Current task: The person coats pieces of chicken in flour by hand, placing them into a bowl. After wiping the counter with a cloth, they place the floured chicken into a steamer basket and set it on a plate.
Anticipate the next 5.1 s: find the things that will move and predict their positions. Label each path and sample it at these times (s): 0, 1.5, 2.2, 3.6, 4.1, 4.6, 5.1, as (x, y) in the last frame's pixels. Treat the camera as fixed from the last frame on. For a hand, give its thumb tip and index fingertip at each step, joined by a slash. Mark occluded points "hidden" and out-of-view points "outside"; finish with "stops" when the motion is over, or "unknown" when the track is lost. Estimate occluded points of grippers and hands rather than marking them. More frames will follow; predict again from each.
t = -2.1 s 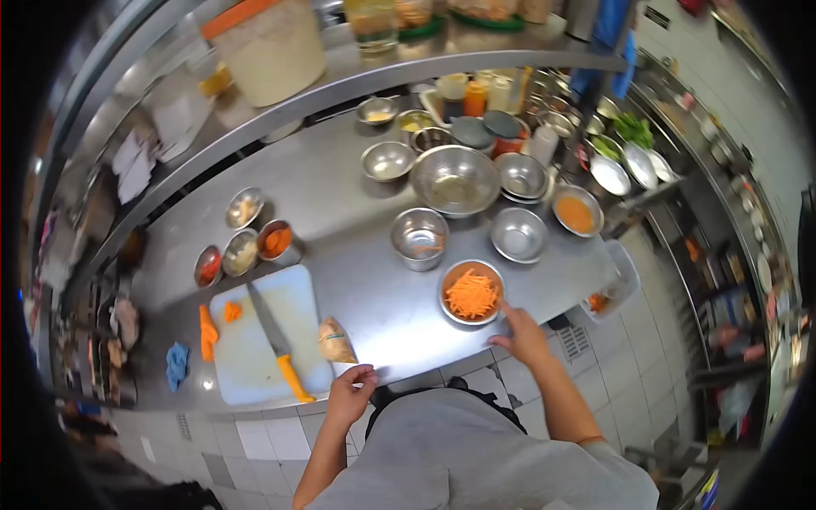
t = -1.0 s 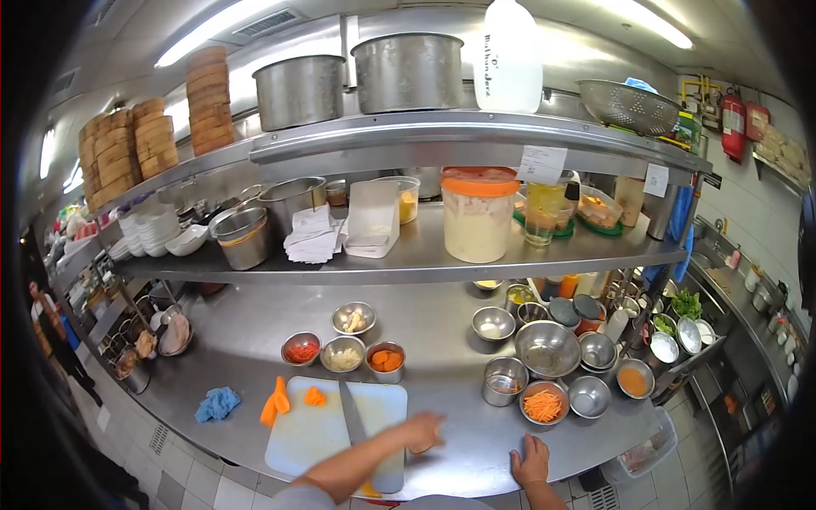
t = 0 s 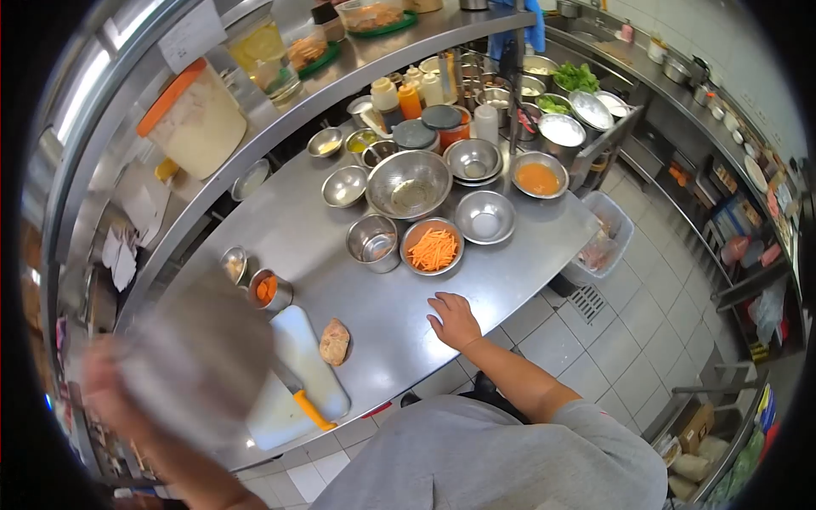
large steel pot of flour: (198, 357) (361, 339) (374, 334) (376, 327) stops
small shallow steel bowl: (472, 158) (490, 130) (463, 317) (456, 304) stops
clear plastic packet of chicken: (334, 342) (334, 342) (321, 326) (339, 350) (349, 358) (348, 373) (338, 377)
left hand: (107, 359)/(99, 332) (395, 376)/(374, 365) (326, 339)/(324, 333) (348, 366)/(343, 357) (348, 364)/(345, 358) (334, 370)/(329, 359) (306, 359)/(309, 354)
right hand: (433, 318)/(432, 302) (499, 136)/(496, 134) (476, 345)/(472, 338) (383, 378)/(376, 368) (384, 377)/(376, 368) (387, 380)/(379, 367) (355, 406)/(346, 392)

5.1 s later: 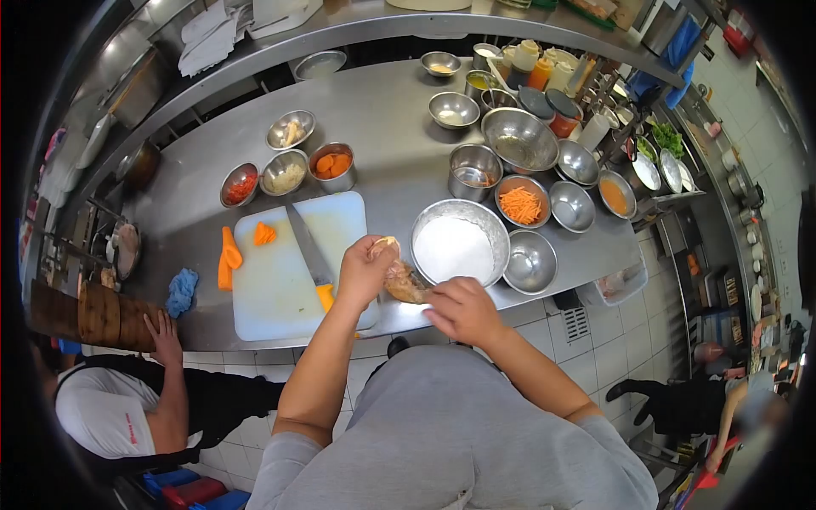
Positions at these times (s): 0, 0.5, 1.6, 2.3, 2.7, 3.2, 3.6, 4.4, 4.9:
piece of raw chicken: hidden (428, 250) (462, 262) (445, 266) (426, 250) (434, 260) (438, 263) (523, 259) (523, 259)
left hand: (395, 248)/(393, 245) (421, 260)/(418, 235) (474, 277)/(471, 269) (453, 248)/(452, 246) (473, 257)/(460, 247) (453, 244)/(444, 233) (457, 254)/(455, 238) (479, 263)/(475, 244) (402, 298)/(397, 289)
right hand: (430, 319)/(430, 301) (434, 272)/(433, 258) (497, 290)/(495, 276) (572, 275)/(579, 256) (553, 279)/(561, 258) (553, 280)/(560, 263) (554, 279)/(561, 264) (549, 282)/(556, 268) (548, 283)/(554, 269)

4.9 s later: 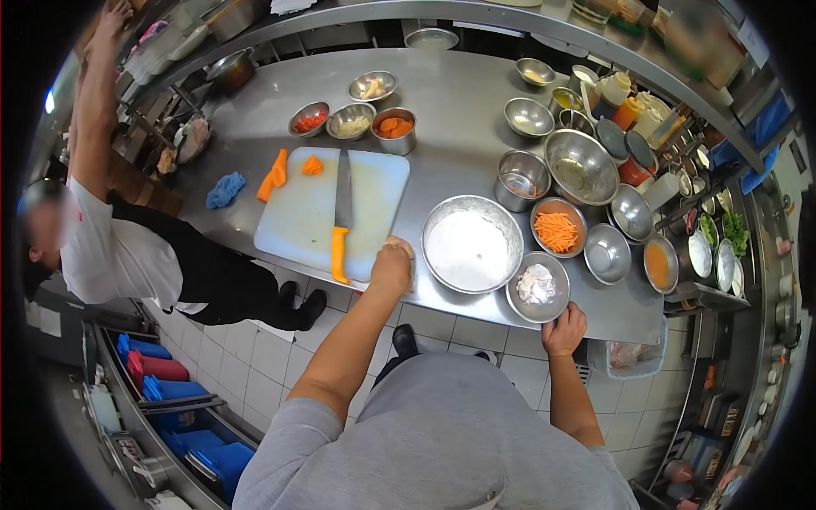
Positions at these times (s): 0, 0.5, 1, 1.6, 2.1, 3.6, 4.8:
clear plastic packet of chicken: (400, 251) (405, 260) (400, 273) (426, 290) stops
piece of raw chicken: hidden hidden (401, 257) (460, 268) (477, 236) (478, 247) (484, 246)
left hand: (403, 268)/(403, 258) (405, 264)/(398, 256) (397, 252)/(396, 246) (463, 251)/(460, 241) (486, 245)/(486, 233) (486, 249)/(486, 243) (468, 235)/(465, 227)
right hand: (548, 318)/(561, 307) (550, 318)/(563, 308) (551, 317)/(564, 308) (552, 318)/(565, 308) (554, 320)/(565, 308) (556, 320)/(567, 307) (503, 254)/(509, 255)

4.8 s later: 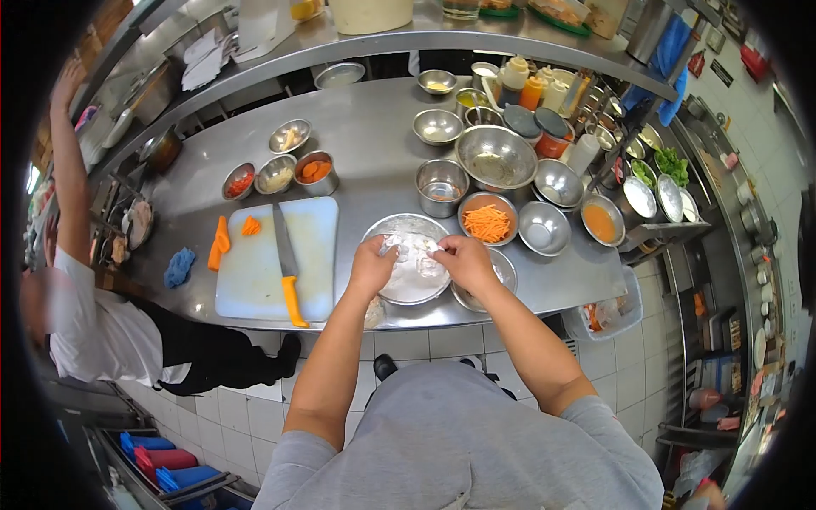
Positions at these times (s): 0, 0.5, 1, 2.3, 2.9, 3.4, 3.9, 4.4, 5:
clear plastic packet of chicken: (374, 312) (374, 312) (374, 312) (348, 301) (347, 307) (322, 312) stops
piece of raw chicken: (418, 256) (482, 275) stops
piece of raw chicken: hidden hidden hidden (348, 295) (326, 285) (348, 277) (377, 258) (383, 259) (387, 249)
floury scrap of plastic film: (393, 245) (418, 234) (582, 272) hidden hidden hidden hidden hidden hidden
left hand: (398, 250)/(395, 244) (423, 239)/(421, 235) (585, 277)/(584, 271) (343, 304)/(339, 288) (321, 292)/(318, 281) (333, 271)/(346, 262) (365, 261)/(374, 253) (378, 260)/(378, 244) (370, 260)/(365, 240)
right hand: (434, 258)/(441, 257) (492, 274)/(491, 268) (586, 287)/(590, 277) (374, 330)/(363, 308) (375, 318)/(373, 309) (349, 277)/(353, 258) (378, 280)/(390, 255) (399, 269)/(405, 232) (406, 260)/(408, 246)

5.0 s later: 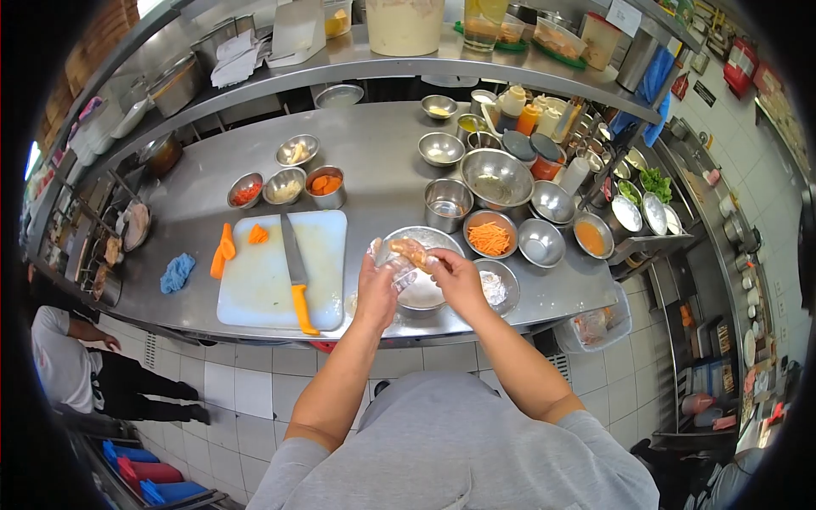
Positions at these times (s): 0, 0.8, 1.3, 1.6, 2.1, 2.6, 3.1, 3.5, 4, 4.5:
piece of raw chicken: (411, 254) (408, 261) (421, 265) (417, 267) (417, 277) (414, 285) (414, 277) (410, 285) (412, 278) (397, 267)
left hand: (396, 262)/(390, 245) (415, 277)/(406, 259) (411, 273)/(398, 255) (408, 276)/(405, 264) (411, 284)/(408, 273) (409, 281)/(413, 276) (413, 284)/(407, 278) (413, 289)/(411, 282) (410, 276)/(410, 263) (407, 267)/(402, 258)
right hand: (427, 264)/(428, 252) (419, 281)/(413, 270) (422, 273)/(421, 269) (413, 279)/(415, 271) (414, 289)/(411, 279) (420, 280)/(412, 279) (423, 283)/(423, 274) (420, 277)/(415, 271) (424, 263)/(419, 256) (409, 285)/(412, 267)

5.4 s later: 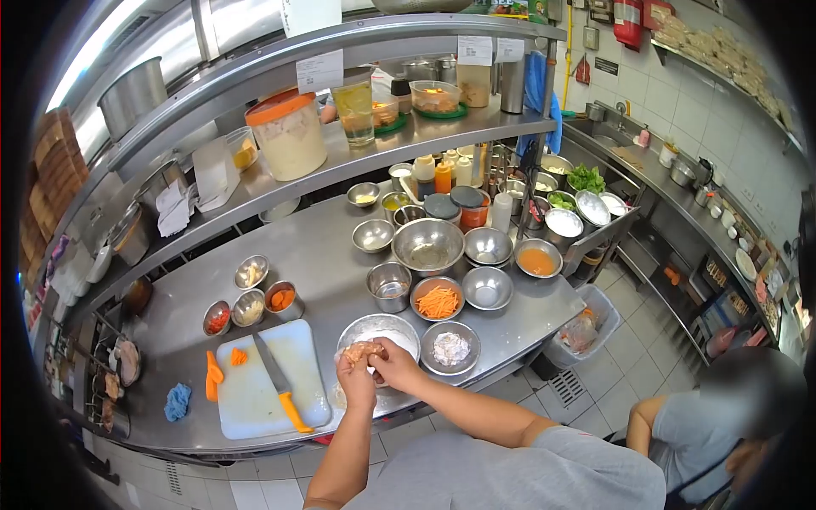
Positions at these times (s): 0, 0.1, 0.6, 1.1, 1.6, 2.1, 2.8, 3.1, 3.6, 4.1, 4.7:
piece of raw chicken: (363, 351) (365, 351) (366, 359) (372, 366) (372, 360) (374, 370) (383, 357) (385, 348) (393, 358) stops
left hand: (363, 354)/(365, 346) (364, 352)/(366, 345) (345, 350)/(364, 352) (351, 337)/(367, 351) (366, 338)/(367, 365) (373, 347)/(377, 358) (375, 342)/(369, 343) (386, 355)/(376, 347) (393, 371)/(396, 357) (393, 371)/(391, 350) (397, 365)/(391, 363)
right hand: (370, 359)/(372, 350) (371, 355)/(370, 348) (376, 362)/(371, 361) (378, 367)/(370, 362) (377, 363)/(376, 359) (391, 346)/(392, 338) (409, 381)/(404, 358) (410, 381)/(406, 358) (520, 351)/(527, 333) (576, 446)/(588, 446) (571, 404)/(578, 403)

